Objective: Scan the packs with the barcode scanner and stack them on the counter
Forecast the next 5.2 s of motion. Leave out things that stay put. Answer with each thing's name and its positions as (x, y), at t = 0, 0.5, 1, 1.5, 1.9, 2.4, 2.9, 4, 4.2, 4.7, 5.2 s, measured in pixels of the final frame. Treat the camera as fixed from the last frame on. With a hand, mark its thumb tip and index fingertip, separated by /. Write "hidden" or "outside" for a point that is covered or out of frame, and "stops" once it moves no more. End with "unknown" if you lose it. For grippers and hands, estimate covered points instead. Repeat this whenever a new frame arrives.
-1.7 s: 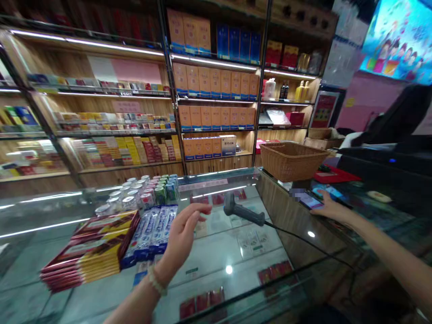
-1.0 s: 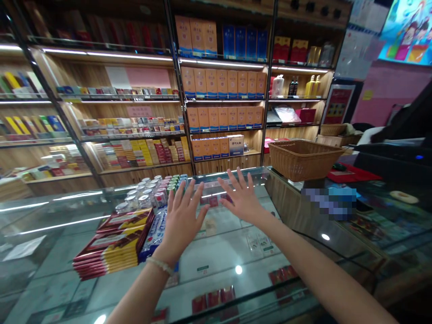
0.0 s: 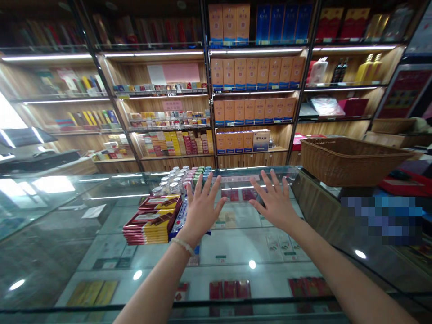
slim blue and white pack: hidden hidden hidden hidden hidden hidden (205, 215) (215, 208) (221, 208) (241, 191) (247, 191)
left hand: (223, 197)/(220, 178) (226, 199)/(223, 179) (214, 188)/(208, 169) (197, 205)/(194, 185) (201, 216)/(197, 199) (208, 228)/(201, 212) (209, 228)/(201, 220) (208, 227)/(204, 221) (212, 226)/(209, 218) (228, 201)/(228, 194) (231, 197)/(232, 192)
right hand: (252, 199)/(250, 178) (248, 200)/(247, 180) (248, 200)/(247, 178) (245, 204)/(243, 183) (238, 204)/(235, 185) (218, 208)/(211, 192) (217, 205)/(206, 195) (229, 198)/(225, 194) (235, 198)/(233, 193) (258, 189)/(257, 182) (261, 193)/(261, 186)

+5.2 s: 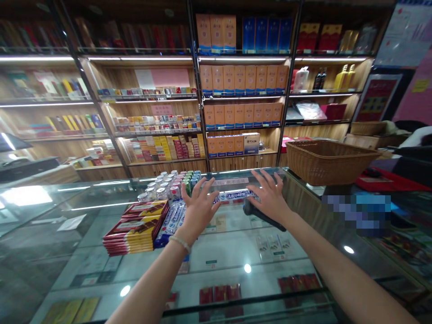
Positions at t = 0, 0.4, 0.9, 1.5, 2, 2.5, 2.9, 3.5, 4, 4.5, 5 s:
dark grey barcode scanner: (260, 213) (260, 213) (260, 213) (260, 213) (260, 213) (260, 213) (260, 213) (260, 213) (255, 202) (260, 197) (252, 209)
slim blue and white pack: (234, 194) (234, 196) (233, 194) (233, 199) (234, 200) (234, 199) (234, 197) (233, 197) (227, 192) (224, 191) (224, 190)
left hand: (218, 201)/(220, 195) (216, 200)/(219, 195) (218, 200)/(219, 202) (219, 200)/(218, 205) (218, 198)/(218, 201) (224, 206)/(223, 196) (219, 203)/(221, 198) (216, 203)/(217, 199) (210, 200)/(211, 195) (208, 199)/(208, 195) (207, 199)/(207, 194)
right hand: (248, 195)/(248, 189) (248, 198)/(247, 192) (250, 194)/(252, 196) (244, 203)/(245, 190) (244, 200)/(245, 194) (243, 202)/(245, 195) (242, 205)/(243, 186) (249, 217)/(260, 194) (258, 209)/(260, 199) (258, 208)/(260, 206) (252, 224)/(252, 221)

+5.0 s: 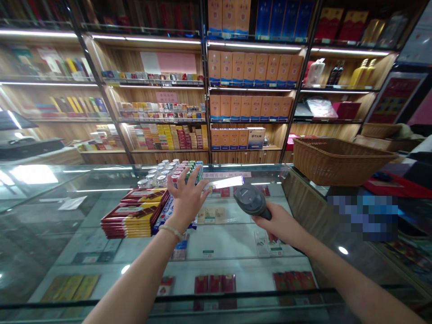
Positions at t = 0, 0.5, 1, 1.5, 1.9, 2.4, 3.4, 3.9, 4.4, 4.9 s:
dark grey barcode scanner: (255, 203) (256, 200) (254, 202) (252, 206) (251, 208) (251, 208) (257, 213) stops
slim blue and white pack: (225, 183) (225, 182) (226, 182) (227, 183) (228, 183) (229, 183) (235, 190) (237, 189) (241, 193) (240, 195)
left hand: (208, 190)/(208, 185) (208, 189)/(207, 184) (209, 190)/(208, 184) (210, 190)/(209, 185) (211, 190)/(211, 186) (211, 190)/(211, 186) (220, 194)/(220, 188) (221, 191)/(219, 192) (226, 193)/(223, 196) (226, 193)/(223, 196)
right hand: (253, 219)/(252, 215) (254, 214)/(254, 201) (258, 212)/(256, 199) (254, 216)/(253, 203) (253, 217)/(252, 205) (251, 220)/(252, 205) (256, 191)/(251, 189) (259, 186)/(257, 188) (252, 195)/(254, 187) (254, 196)/(255, 190)

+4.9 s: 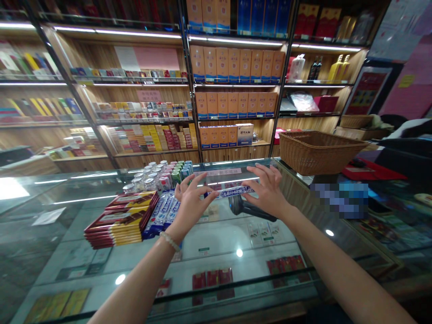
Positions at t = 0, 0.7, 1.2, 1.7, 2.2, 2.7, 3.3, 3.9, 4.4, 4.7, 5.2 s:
slim blue and white pack: (230, 192) (232, 191) (264, 178) (286, 179) (280, 179) (279, 180) (281, 186) stops
left hand: (216, 192)/(214, 195) (219, 197)/(217, 190) (252, 186)/(248, 182) (275, 185)/(271, 182) (272, 185)/(268, 182) (272, 185)/(267, 182) (274, 188)/(270, 179) (265, 173)/(262, 163) (237, 177)/(237, 166) (217, 182)/(217, 169) (198, 188)/(198, 176)
right hand: (243, 192)/(244, 186) (245, 190)/(247, 185) (274, 178)/(274, 174) (295, 180)/(295, 177) (288, 181)/(288, 179) (288, 182)/(286, 179) (288, 186)/(285, 179) (280, 181)/(277, 169) (257, 180)/(254, 168) (241, 184)/(239, 171) (234, 188)/(232, 175)

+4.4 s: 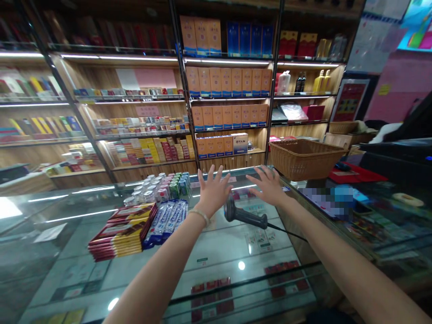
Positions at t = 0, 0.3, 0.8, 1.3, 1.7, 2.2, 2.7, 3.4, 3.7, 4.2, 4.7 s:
slim blue and white pack: hidden hidden hidden hidden hidden (180, 223) (180, 223) (180, 218) (183, 215) (195, 205) (219, 186)
left hand: (231, 186)/(230, 176) (212, 191)/(213, 179) (195, 198)/(195, 187) (173, 217)/(173, 204) (171, 225)/(170, 218) (175, 232)/(170, 229) (174, 234)/(169, 231) (174, 233)/(170, 227) (178, 230)/(173, 223) (176, 217)/(177, 213) (203, 192)/(205, 186)
right hand: (250, 188)/(247, 177) (235, 192)/(233, 180) (229, 196)/(226, 184) (218, 206)/(215, 195) (206, 206)/(202, 194) (195, 212)/(188, 202) (188, 210)/(180, 206) (195, 206)/(191, 202) (200, 204)/(198, 199) (210, 204)/(210, 196) (234, 187)/(236, 181)

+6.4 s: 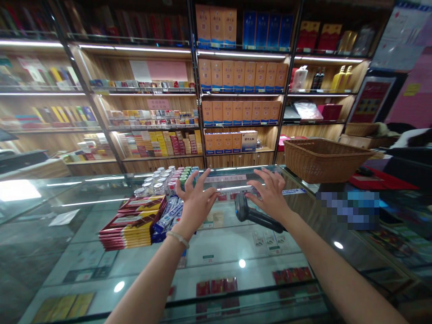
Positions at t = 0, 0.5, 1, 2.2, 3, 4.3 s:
dark grey barcode scanner: (255, 215) (255, 215) (255, 215) (250, 204) (246, 208) (243, 210)
slim blue and white pack: (233, 190) (233, 191) (233, 193) (222, 185) stops
left hand: (217, 193)/(215, 197) (217, 193)/(218, 192) (222, 200)/(224, 191) (210, 194)/(211, 187) stops
right hand: (247, 193)/(248, 185) (248, 192)/(249, 185) (245, 196)/(246, 186) (251, 215)/(252, 206) (248, 226)/(242, 210) (248, 219)/(245, 206)

